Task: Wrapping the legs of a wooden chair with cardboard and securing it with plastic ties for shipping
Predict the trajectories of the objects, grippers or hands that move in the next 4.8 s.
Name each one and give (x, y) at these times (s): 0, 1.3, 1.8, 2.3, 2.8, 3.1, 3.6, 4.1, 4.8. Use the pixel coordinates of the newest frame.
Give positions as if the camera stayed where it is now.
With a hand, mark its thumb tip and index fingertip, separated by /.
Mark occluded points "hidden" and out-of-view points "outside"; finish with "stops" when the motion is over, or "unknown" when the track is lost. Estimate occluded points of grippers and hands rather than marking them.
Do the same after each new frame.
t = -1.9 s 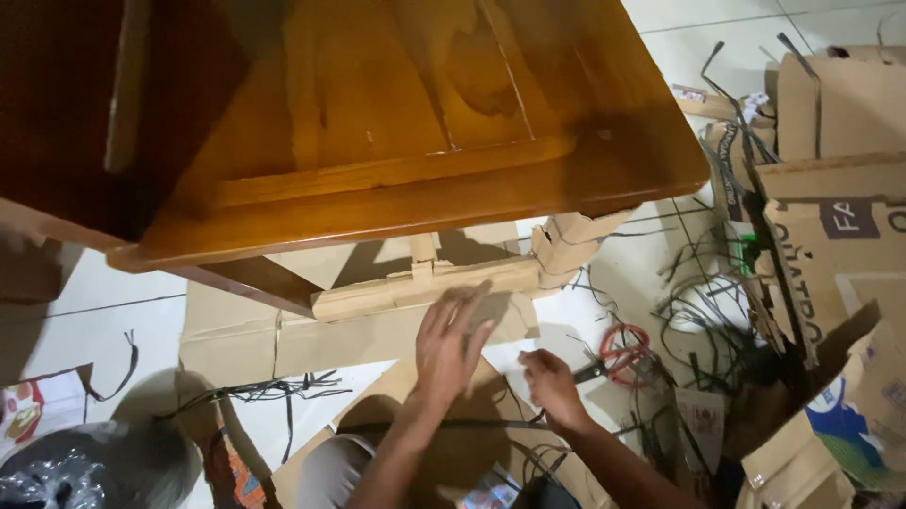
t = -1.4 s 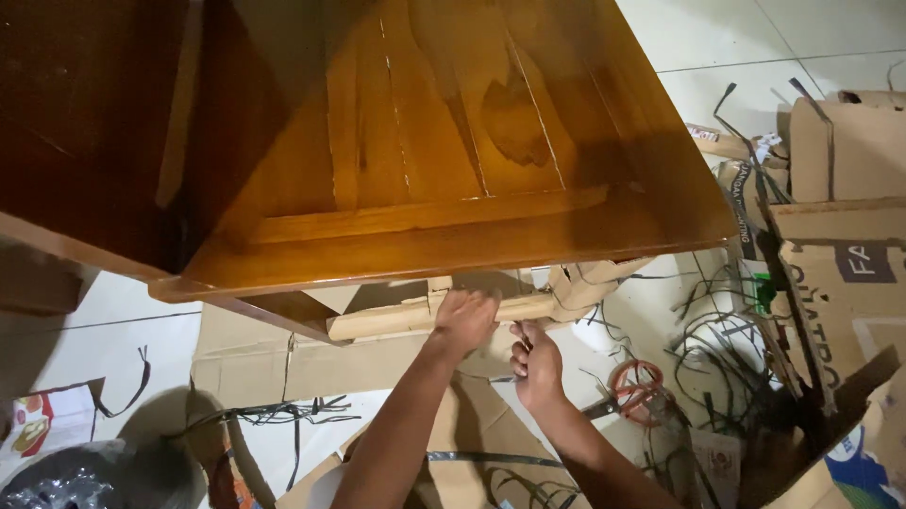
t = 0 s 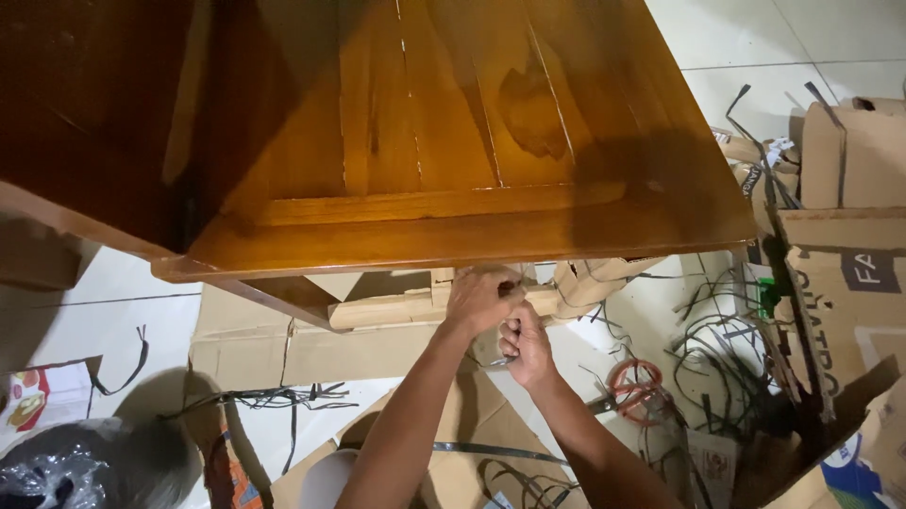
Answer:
thin black plastic tie: (510, 325) (519, 320) (526, 313) stops
left hand: (522, 294)/(521, 282) (524, 310)/(524, 303) (524, 315)/(523, 309) (524, 312)/(524, 302) (522, 305)/(525, 296) (508, 286)/(510, 282) (517, 268)/(505, 290) (522, 278)/(517, 299) (516, 291)/(507, 299)
right hand: (508, 306)/(520, 321) (525, 339)/(514, 326) (532, 321)/(527, 316) (529, 317)/(525, 311) (542, 312)/(536, 309) (542, 340)/(536, 332) (534, 349)/(532, 346) (543, 308)/(538, 314) (555, 320)/(547, 327)

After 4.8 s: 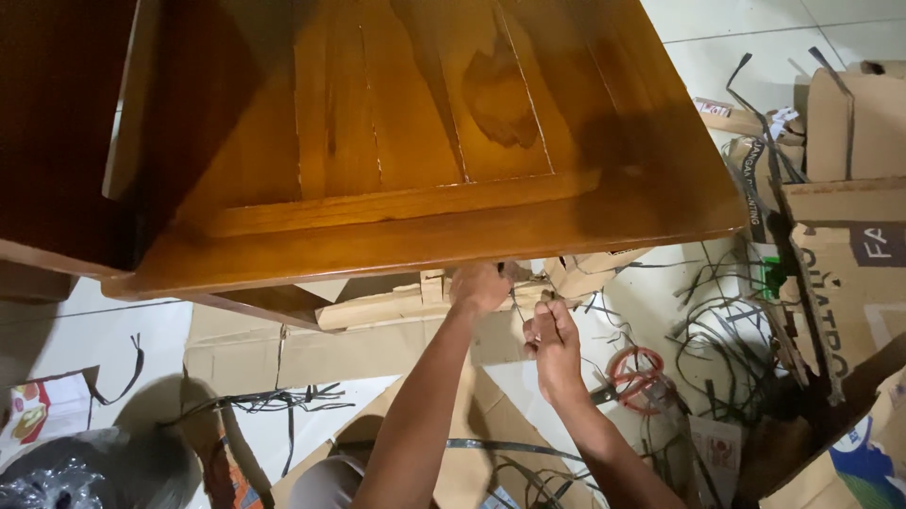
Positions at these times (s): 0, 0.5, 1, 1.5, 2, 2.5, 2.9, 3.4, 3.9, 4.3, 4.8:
left hand: (504, 280)/(496, 289) (508, 264)/(510, 285) (504, 273)/(494, 285) (497, 271)/(485, 280) (500, 274)/(489, 282) (496, 278)/(491, 282) (509, 268)/(498, 253) (510, 287)/(509, 281) stops
right hand: (543, 309)/(535, 317) (524, 306)/(521, 316) (524, 306)/(522, 317) (531, 309)/(526, 320) (521, 314)/(518, 314) (520, 303)/(516, 314) (520, 297)/(516, 313) (518, 299)/(515, 315) (519, 310)/(515, 323) (524, 318)/(520, 299) (519, 318)/(510, 302)

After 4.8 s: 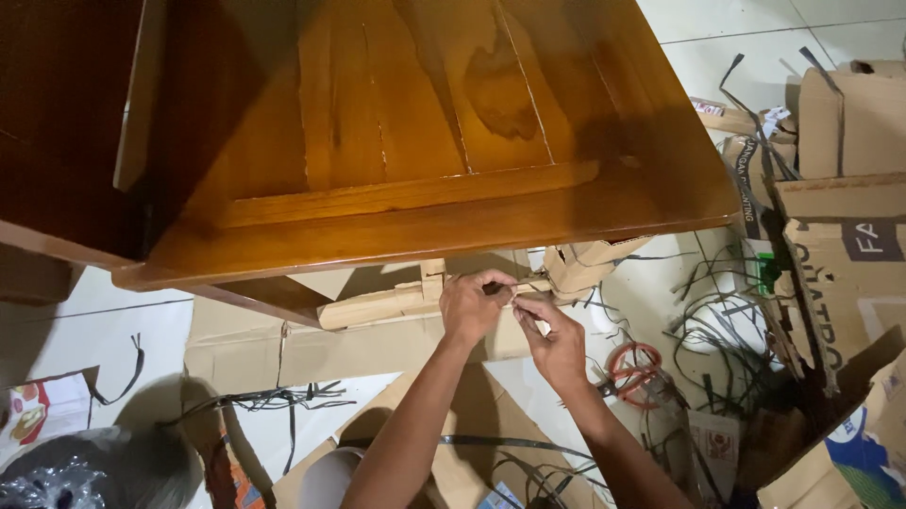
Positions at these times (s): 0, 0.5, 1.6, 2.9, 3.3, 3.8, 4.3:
left hand: (511, 291)/(514, 284) (509, 293)/(513, 289) (505, 296)/(509, 291) (495, 289)/(495, 287) (502, 294)/(501, 290) stops
right hand: (521, 316)/(512, 300) (516, 304)/(509, 300) (516, 300)/(516, 300) (524, 335)/(517, 334) (517, 323)/(517, 330) (526, 318)/(521, 339) (513, 345)/(510, 356)

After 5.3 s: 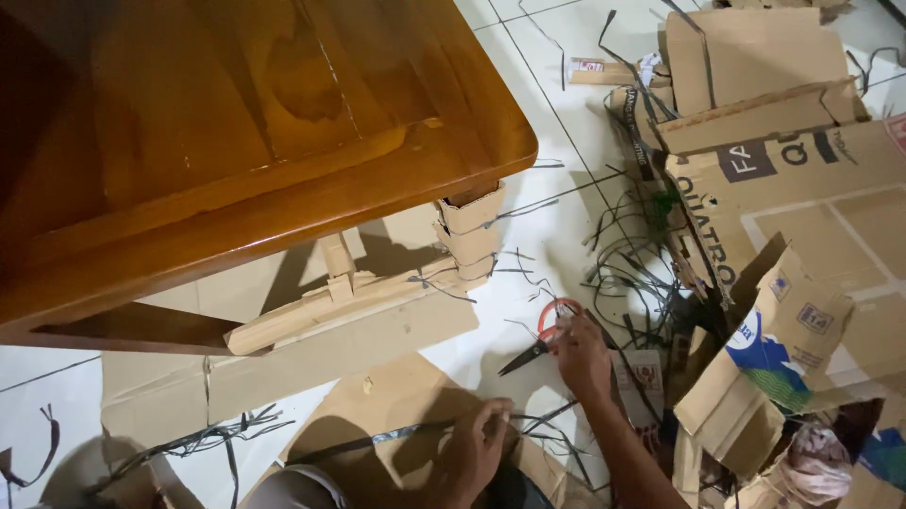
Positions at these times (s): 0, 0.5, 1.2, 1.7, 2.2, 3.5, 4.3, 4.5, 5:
thin black plastic tie: (545, 291) (535, 326) (427, 405) (396, 412) (363, 378) (330, 302) (314, 313) (301, 324) (287, 312)
left hand: (504, 414)/(513, 407) (466, 419)/(478, 412) (396, 396)/(405, 389) (346, 392)/(368, 384) (343, 371)/(358, 361) (310, 311)/(308, 332) (302, 322)/(287, 312) (292, 322)/(285, 324) (295, 311)/(288, 316)
right hand: (567, 331)/(558, 324) (529, 348)/(529, 334) (446, 410)/(453, 419) (428, 409)/(430, 402) (381, 377)/(386, 389) (343, 314)/(346, 310) (319, 314)/(322, 295) (303, 327)/(307, 298) (280, 305)/(296, 307)

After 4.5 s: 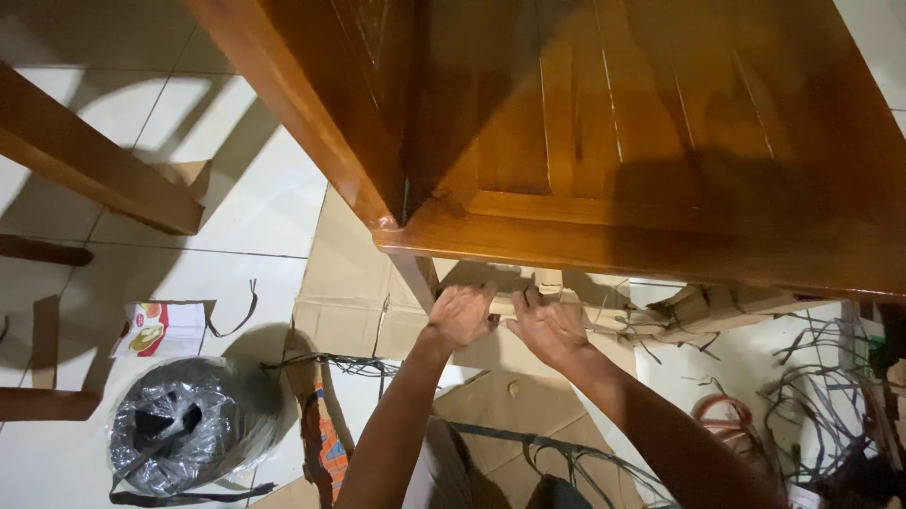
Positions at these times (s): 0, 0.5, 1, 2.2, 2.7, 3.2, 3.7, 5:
thin black plastic tie: (503, 320) (509, 307) (521, 300) (509, 363) (501, 361) (502, 356) (500, 356) (495, 334)
left hand: (498, 314)/(487, 312) (505, 307)/(489, 305) (507, 304)/(487, 309) (499, 294)/(490, 299) (491, 300)/(480, 297) (499, 293)/(480, 305) (497, 302)/(483, 308) (488, 305)/(482, 299)
right hand: (507, 324)/(521, 300) (515, 301)/(519, 306) (538, 305)/(537, 294) (506, 337)/(503, 334) (507, 318)/(511, 321) (496, 314)/(504, 324) (496, 317)/(503, 327) (492, 326)/(494, 328)

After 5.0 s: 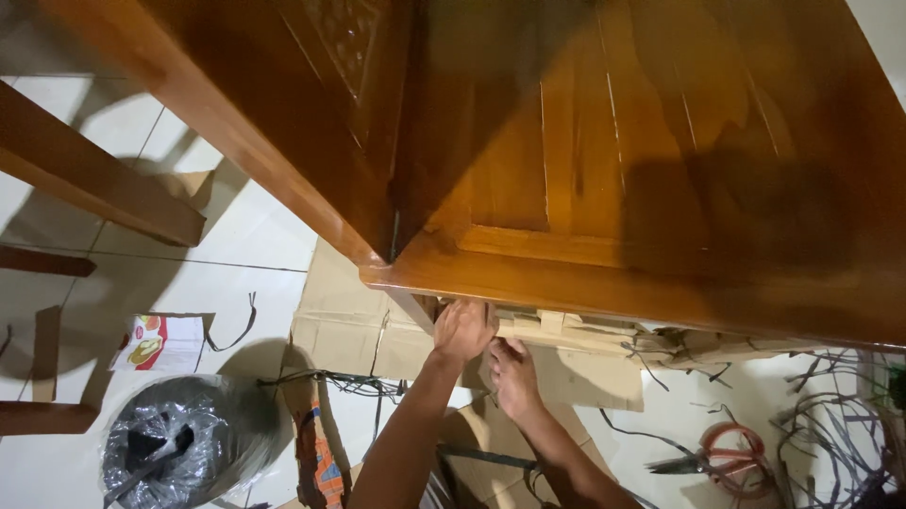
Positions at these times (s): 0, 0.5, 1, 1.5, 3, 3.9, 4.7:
thin black plastic tie: (494, 351) (488, 345) (489, 322) (496, 310) (482, 333) (488, 324) (482, 320)
left hand: (487, 321)/(482, 314) (492, 312)/(479, 314) (488, 309)/(478, 319) (488, 321)/(484, 329) (487, 326)/(489, 325) (479, 319)/(486, 319) (471, 310)/(477, 314)
right hand: (491, 342)/(493, 345) (489, 360)/(480, 358) (498, 326)/(494, 323) (496, 316)/(495, 318) (484, 347)/(477, 342) (496, 326)/(493, 323) (491, 327)/(488, 326)

